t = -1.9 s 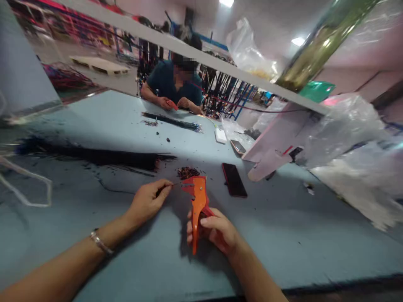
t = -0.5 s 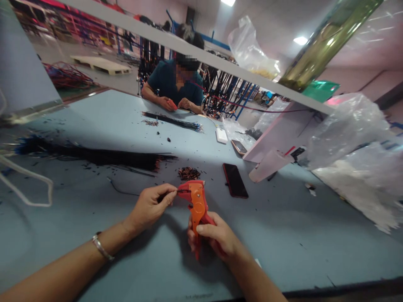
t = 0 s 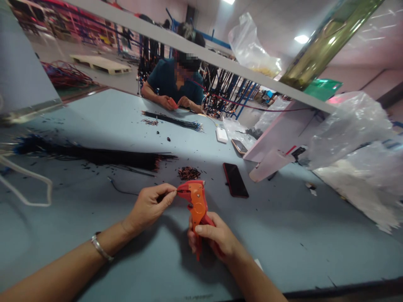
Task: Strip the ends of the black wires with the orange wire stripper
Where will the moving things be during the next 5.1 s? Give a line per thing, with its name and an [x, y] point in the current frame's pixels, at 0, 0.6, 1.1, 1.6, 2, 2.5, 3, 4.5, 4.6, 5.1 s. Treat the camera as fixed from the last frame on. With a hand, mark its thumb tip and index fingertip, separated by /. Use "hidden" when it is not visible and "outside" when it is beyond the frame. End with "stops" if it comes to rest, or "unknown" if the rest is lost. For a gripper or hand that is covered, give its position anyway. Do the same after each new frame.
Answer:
orange wire stripper: [199, 211] [199, 211] [199, 210] [209, 200] [200, 210] [190, 213] [191, 212] [207, 198] [208, 197] [212, 198]
single black wire: [139, 195] [140, 196] [139, 196] [138, 195] [141, 200] [144, 204] [146, 205] [141, 198] [141, 196] [137, 186]
left hand: [176, 192]/[177, 199] [176, 192]/[178, 199] [175, 192]/[177, 199] [173, 190]/[175, 194] [178, 193]/[179, 200] [184, 205]/[183, 207] [186, 208]/[190, 212] [180, 192]/[182, 195] [179, 192]/[181, 193] [170, 182]/[173, 183]
right hand: [195, 230]/[191, 229] [193, 228]/[194, 231] [191, 225]/[196, 231] [206, 216]/[199, 208] [196, 223]/[194, 206] [193, 219]/[194, 200] [195, 219]/[194, 205] [207, 213]/[196, 205] [209, 213]/[197, 205] [212, 215]/[197, 204]

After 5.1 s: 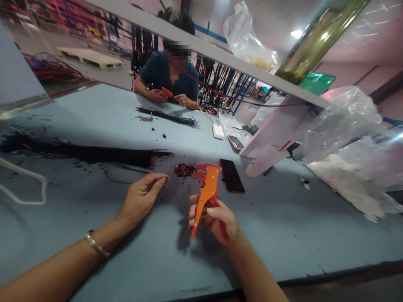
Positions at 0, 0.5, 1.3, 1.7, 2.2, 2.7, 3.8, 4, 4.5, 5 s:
orange wire stripper: [208, 194] [185, 220] [176, 226] [195, 213] [208, 194] [204, 203] [196, 194] [226, 208] [206, 190] [187, 195]
single black wire: [131, 184] [112, 191] [109, 190] [111, 191] [111, 190] [118, 189] [124, 186] stops
left hand: [165, 179]/[168, 180] [146, 170]/[152, 171] [149, 169]/[154, 169] [150, 169]/[155, 169] [151, 169]/[156, 170] [156, 172]/[160, 173] [162, 178]/[164, 180] stops
right hand: [208, 211]/[192, 201] [190, 231]/[178, 234] [179, 237]/[185, 220] [202, 220]/[203, 200] [213, 205]/[211, 188] [206, 215]/[210, 198] [198, 207]/[202, 191] [229, 220]/[230, 203] [209, 201]/[210, 187] [192, 216]/[177, 202]

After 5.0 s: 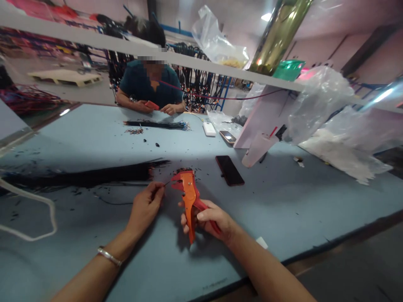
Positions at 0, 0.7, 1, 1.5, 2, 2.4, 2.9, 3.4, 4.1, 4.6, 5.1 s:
orange wire stripper: [190, 200] [197, 198] [195, 198] [195, 201] [192, 208] [193, 208] [194, 208] [193, 209] [193, 209] stops
single black wire: [129, 204] [132, 202] [131, 201] [131, 200] [135, 200] stops
left hand: [163, 188]/[164, 187] [163, 194]/[164, 194] [162, 196]/[162, 200] [164, 191]/[166, 191] [168, 194]/[170, 196] stops
right hand: [198, 218]/[182, 208] [204, 211]/[188, 203] [200, 217]/[187, 205] [204, 215]/[186, 209] [199, 223]/[184, 217] [200, 222]/[186, 217] [200, 227]/[187, 220] [197, 229]/[188, 222] [197, 228]/[187, 222] [191, 230]/[187, 223] [188, 229]/[187, 226]

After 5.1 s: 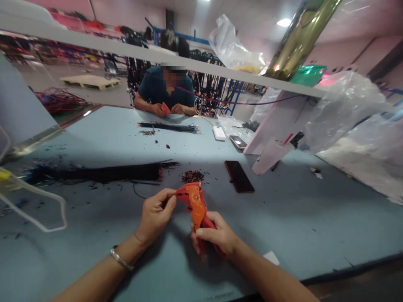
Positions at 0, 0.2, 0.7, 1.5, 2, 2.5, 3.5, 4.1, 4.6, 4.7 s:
orange wire stripper: [198, 213] [198, 214] [199, 215] [208, 201] [206, 202] [196, 214] [196, 211] [195, 207] [227, 186] [224, 190]
single black wire: [147, 199] [147, 199] [149, 199] [146, 199] [150, 204] [153, 206] [159, 207] [158, 204] [137, 199] [136, 201]
left hand: [176, 196]/[180, 198] [176, 197]/[179, 200] [176, 198]/[180, 201] [175, 194]/[176, 200] [181, 199]/[181, 206] [186, 206]/[188, 206] [191, 209]/[193, 209] [190, 207]/[191, 208] [169, 188]/[169, 190] [167, 187]/[168, 188]
right hand: [195, 233]/[194, 229] [194, 234]/[194, 229] [195, 234]/[197, 234] [210, 211]/[201, 208] [204, 222]/[197, 209] [202, 226]/[196, 204] [204, 221]/[201, 211] [203, 219]/[199, 211] [220, 198]/[216, 192] [223, 197]/[215, 193]

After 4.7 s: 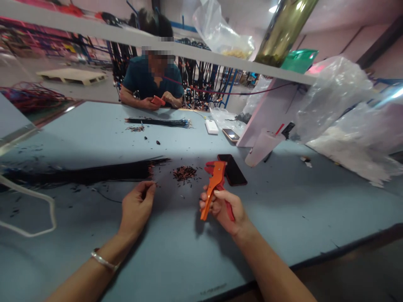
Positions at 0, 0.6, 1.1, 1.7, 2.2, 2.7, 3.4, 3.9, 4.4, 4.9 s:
orange wire stripper: [215, 185] [193, 205] [191, 207] [190, 209] [190, 209] [190, 210] [194, 213] [193, 212] stops
single black wire: [122, 202] [135, 193] [136, 197] stops
left hand: [155, 185]/[158, 187] [162, 189]/[167, 187] [164, 191]/[168, 190] [167, 193]/[172, 194] [167, 193]/[171, 199] [166, 197]/[171, 199] [166, 199]/[172, 201] [167, 197]/[174, 201] [167, 197]/[173, 200] [166, 195]/[172, 198]
right hand: [215, 192]/[207, 189] [201, 218]/[185, 213] [196, 225]/[182, 217] [195, 228]/[181, 219] [195, 227]/[182, 219] [196, 236]/[183, 223] [194, 238]/[191, 229] [191, 238]/[191, 230] [187, 237]/[191, 232] [184, 235]/[188, 231]

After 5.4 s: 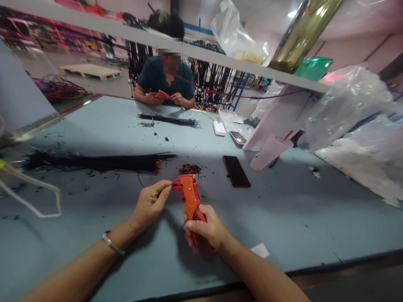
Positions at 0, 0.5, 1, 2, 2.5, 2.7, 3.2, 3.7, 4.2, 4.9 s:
orange wire stripper: [191, 206] [195, 204] [193, 206] [194, 206] [199, 198] [199, 198] [199, 201] [190, 205] [190, 204] [188, 200]
single black wire: [145, 187] [144, 187] [144, 187] [144, 187] [142, 187] [142, 187] [145, 193] [150, 193] stops
left hand: [171, 187]/[176, 191] [171, 187]/[176, 189] [172, 189]/[178, 190] [172, 188]/[178, 189] [170, 184]/[175, 187] [168, 184]/[172, 185] [177, 191]/[177, 195] [182, 199]/[180, 200] [187, 199]/[185, 205] [185, 199]/[184, 203]
right hand: [185, 226]/[187, 223] [195, 227]/[186, 217] [191, 228]/[186, 220] [184, 225]/[189, 224] [200, 215]/[192, 206] [200, 217]/[191, 207] [196, 220]/[191, 204] [196, 217]/[191, 197] [197, 215]/[192, 198] [197, 213]/[193, 205]

